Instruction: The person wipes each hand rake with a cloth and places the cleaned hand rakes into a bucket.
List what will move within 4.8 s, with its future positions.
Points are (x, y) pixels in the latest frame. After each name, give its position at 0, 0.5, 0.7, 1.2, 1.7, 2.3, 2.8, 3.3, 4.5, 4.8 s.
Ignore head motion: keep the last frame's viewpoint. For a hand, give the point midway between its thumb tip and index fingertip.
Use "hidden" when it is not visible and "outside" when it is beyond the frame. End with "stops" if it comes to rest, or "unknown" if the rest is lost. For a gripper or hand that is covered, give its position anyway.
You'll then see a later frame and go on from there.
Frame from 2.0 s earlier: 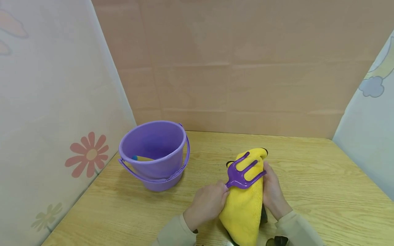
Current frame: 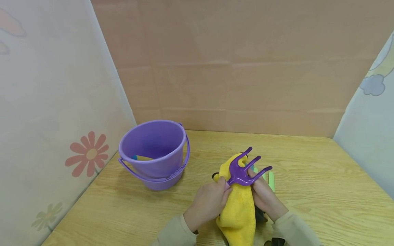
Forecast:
purple hand rake with pink handle: (236, 177) (237, 178) (237, 179) (235, 180) (234, 180) (232, 181) (230, 182) (228, 178) (218, 169) (217, 168)
left hand: (231, 194) (231, 196) (231, 196) (231, 197) (229, 198) (227, 199) (225, 198) (222, 195) (213, 187) (211, 183)
right hand: (246, 169) (253, 166) (261, 167) (267, 166) (264, 165) (262, 165) (261, 166) stops

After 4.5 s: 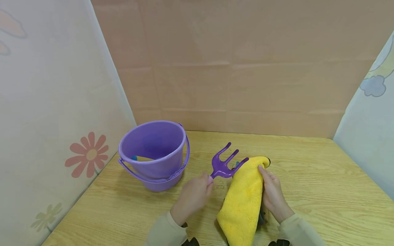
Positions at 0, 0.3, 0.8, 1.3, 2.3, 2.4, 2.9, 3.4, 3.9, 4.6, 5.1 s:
purple hand rake with pink handle: (219, 170) (217, 169) (213, 165) (206, 155) (191, 146) (186, 142) (178, 140) (166, 144) (163, 143) (157, 146) (158, 146)
left hand: (213, 188) (211, 184) (207, 181) (200, 173) (184, 155) (180, 153) (169, 149) (156, 151) (152, 151) (148, 157) (151, 153)

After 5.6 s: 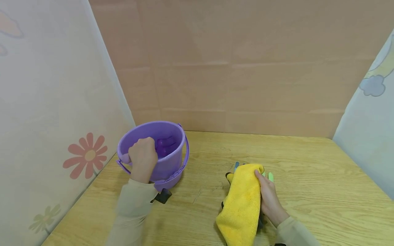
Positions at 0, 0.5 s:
purple hand rake with pink handle: (159, 146) (135, 153)

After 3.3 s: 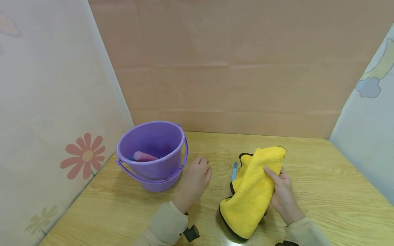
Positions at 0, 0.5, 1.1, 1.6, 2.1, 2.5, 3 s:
left hand: (212, 168) (222, 184) (229, 197) (235, 202) (238, 203) (240, 201) (246, 201)

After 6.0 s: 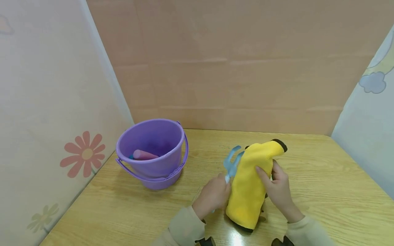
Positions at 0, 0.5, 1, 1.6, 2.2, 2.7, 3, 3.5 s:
yellow and gray cloth: hidden (242, 194) (243, 194) (245, 194) (245, 193) (246, 192) (249, 189) (254, 184)

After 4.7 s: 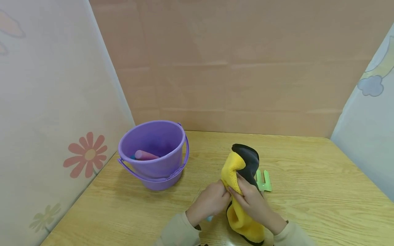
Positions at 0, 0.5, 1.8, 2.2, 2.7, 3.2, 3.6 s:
yellow and gray cloth: (241, 190) (241, 190) (244, 191) (245, 192) (249, 191) (250, 190) (258, 177)
light blue hand rake: (211, 217) (229, 189) (233, 190) (234, 191) (235, 192) (234, 192) (231, 187)
left hand: (233, 196) (234, 198) (236, 203) (238, 205) (238, 207) (237, 207) (234, 201)
right hand: (231, 184) (234, 177) (247, 167) (251, 167) (256, 167) (259, 167) (275, 159)

